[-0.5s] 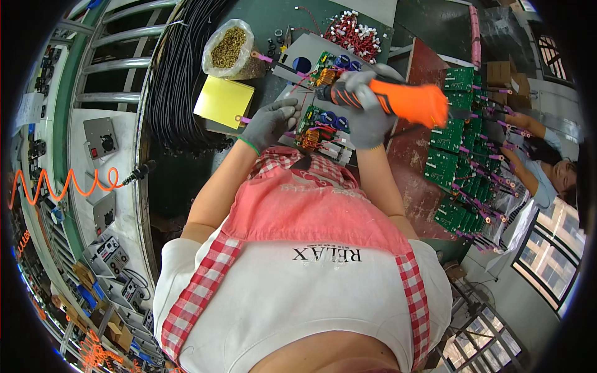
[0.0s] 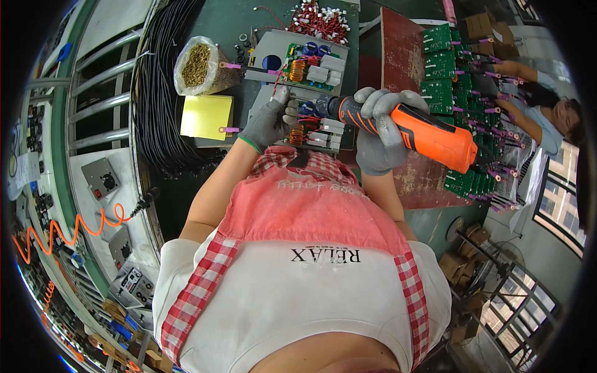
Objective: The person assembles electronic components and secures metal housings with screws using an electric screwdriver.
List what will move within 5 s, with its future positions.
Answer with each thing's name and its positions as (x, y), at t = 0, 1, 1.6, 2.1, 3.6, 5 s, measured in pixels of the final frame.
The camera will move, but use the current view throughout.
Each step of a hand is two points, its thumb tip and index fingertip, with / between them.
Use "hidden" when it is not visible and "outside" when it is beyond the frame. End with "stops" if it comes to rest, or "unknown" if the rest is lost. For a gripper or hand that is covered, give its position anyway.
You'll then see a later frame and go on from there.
orange electric screwdriver: (401, 126) (401, 106) (404, 51) (397, 46) (423, 157) (392, 177)
black cable with pink-sleeved ring terminal: (234, 131) (234, 131) (234, 131) (234, 131) (234, 131) (247, 134)
left hand: (281, 90)/(289, 97) (290, 86)/(301, 87) (256, 83)/(263, 88) (254, 83)/(258, 92) (191, 83)/(205, 74) (257, 134)/(256, 133)
right hand: (381, 123)/(410, 92) (386, 102)/(413, 78) (389, 46)/(406, 39) (382, 43)/(396, 36) (435, 149)/(430, 149) (252, 131)/(260, 130)

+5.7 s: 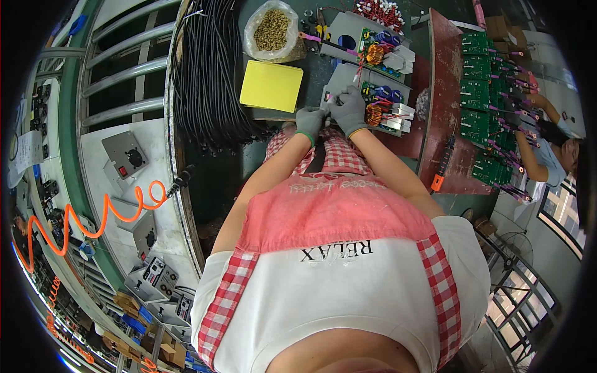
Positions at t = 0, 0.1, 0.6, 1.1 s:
right hand: (331, 98)/(338, 100) (325, 94)/(334, 94) (311, 45)/(329, 50) (329, 39)/(335, 41)

